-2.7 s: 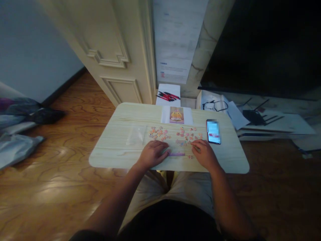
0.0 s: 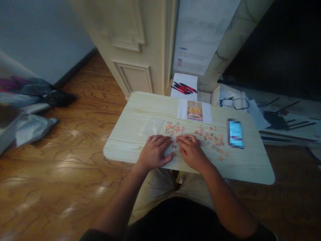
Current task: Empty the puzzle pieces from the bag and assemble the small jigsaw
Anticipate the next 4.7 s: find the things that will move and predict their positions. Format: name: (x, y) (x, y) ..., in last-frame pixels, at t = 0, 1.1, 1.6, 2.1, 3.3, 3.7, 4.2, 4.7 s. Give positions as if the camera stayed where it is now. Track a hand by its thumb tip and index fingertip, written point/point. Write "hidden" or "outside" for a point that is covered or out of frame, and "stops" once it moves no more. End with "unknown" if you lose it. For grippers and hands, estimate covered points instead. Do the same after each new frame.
grayish puzzle piece: hidden (176, 134) (196, 142) (198, 141) stops
left hand: (172, 155)/(174, 143) (170, 149)/(171, 142) (194, 154)/(195, 147) (194, 159)/(200, 146) (192, 158)/(196, 149) (192, 159)/(197, 148) (191, 154)/(194, 146) (194, 157)/(198, 143)
right hand: (182, 148)/(174, 142) (179, 135)/(177, 134) (198, 142)/(195, 141) (202, 140)/(198, 139) stops

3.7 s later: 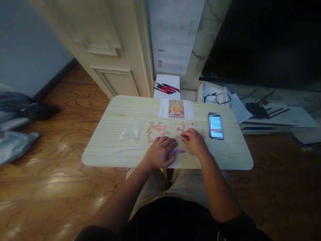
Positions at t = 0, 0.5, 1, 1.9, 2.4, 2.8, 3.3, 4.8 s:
grayish puzzle piece: hidden hidden hidden (170, 130) (175, 137) (178, 137) (178, 137) (180, 140)
left hand: (174, 156)/(179, 145) (173, 152)/(176, 144) (176, 155)/(180, 140) (169, 132)/(170, 128) (174, 138)/(174, 138) (176, 138)/(177, 138) (176, 138)/(177, 139) (172, 149)/(178, 141)

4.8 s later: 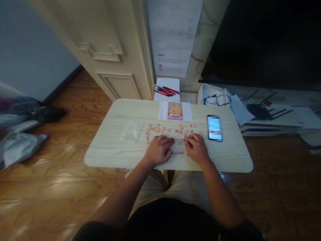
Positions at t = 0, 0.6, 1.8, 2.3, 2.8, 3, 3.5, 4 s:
left hand: (171, 151)/(176, 143) (171, 151)/(177, 142) (171, 151)/(176, 143) (173, 151)/(173, 147) (175, 158)/(176, 151) (174, 159)/(175, 154) (149, 143)/(148, 136) (190, 156)/(189, 152)
right hand: (187, 142)/(183, 140) (187, 142)/(183, 141) (187, 143)/(183, 141) (188, 142)/(184, 140) (194, 138)/(191, 136) (196, 136)/(193, 135) (197, 139)/(197, 136) (210, 146)/(207, 143)

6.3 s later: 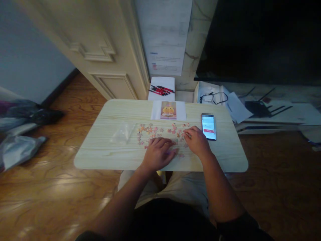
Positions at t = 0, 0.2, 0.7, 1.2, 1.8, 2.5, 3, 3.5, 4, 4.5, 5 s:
yellow puzzle piece with black dot: hidden hidden hidden (148, 131) (150, 135) (157, 144) (156, 145) (154, 144) stops
yellow puzzle piece with black dot: (140, 131) (140, 131) (140, 131) (140, 131) (140, 131) (140, 131) (140, 131) (140, 131) (140, 132) (145, 131) (176, 137)
left hand: (175, 151)/(175, 145) (157, 150)/(158, 148) (147, 158)/(149, 153) (147, 156)/(149, 151) (153, 165)/(155, 149) (152, 164)/(155, 149) (151, 165)/(154, 149) (143, 148)/(146, 139) (140, 133)/(140, 132) (144, 134)/(146, 130) (177, 141)/(177, 136)
right hand: (185, 134)/(183, 132) (175, 125)/(176, 125) (163, 138)/(163, 138) (149, 133)/(149, 132) (153, 135)/(151, 135) (160, 144)/(158, 143) (159, 144)/(157, 144) (157, 141)/(154, 139) (179, 137)/(176, 135) (183, 142)/(180, 138) (193, 144)/(191, 138)

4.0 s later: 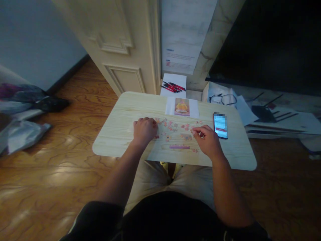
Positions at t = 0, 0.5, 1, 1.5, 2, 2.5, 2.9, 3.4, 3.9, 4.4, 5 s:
yellow puzzle piece with black dot: (155, 125) (160, 124) (191, 132) (197, 135) (184, 133) (203, 144) (202, 144) (207, 148) stops
left hand: (156, 125)/(155, 125) (159, 127)/(160, 123) (193, 135)/(192, 131) (201, 137)/(198, 135) (188, 136)/(184, 133) (204, 147)/(204, 143) (201, 147)/(201, 144) (206, 151)/(209, 150) (203, 155)/(208, 152) (206, 160)/(210, 151) (206, 161)/(209, 152)
right hand: (195, 132)/(192, 130) (198, 137)/(195, 134) (208, 140)/(205, 134) (219, 143)/(216, 140) (212, 143)/(207, 140) (211, 144)/(210, 140) (208, 151)/(204, 149) (217, 148)/(216, 145) (218, 143)/(216, 141) (211, 147)/(209, 146) (212, 146)/(211, 146)

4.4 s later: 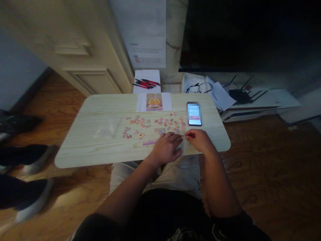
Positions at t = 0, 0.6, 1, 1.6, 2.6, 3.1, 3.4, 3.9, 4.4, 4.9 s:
left hand: (181, 151)/(184, 141) (181, 151)/(183, 142) (181, 152)/(184, 142) (181, 151)/(184, 141) (185, 160)/(184, 146) (184, 162)/(184, 147) (184, 158)/(185, 142) (185, 154)/(185, 145) (182, 152)/(184, 145) (182, 152)/(183, 146)
right hand: (187, 137)/(184, 136) (188, 136)/(187, 136) (186, 135)/(186, 137) (187, 135)/(186, 136) (181, 131)/(183, 132) (185, 130)/(186, 132) (187, 136)/(184, 133) (188, 132)/(187, 132) (187, 133)/(184, 132) (185, 134)/(180, 135)

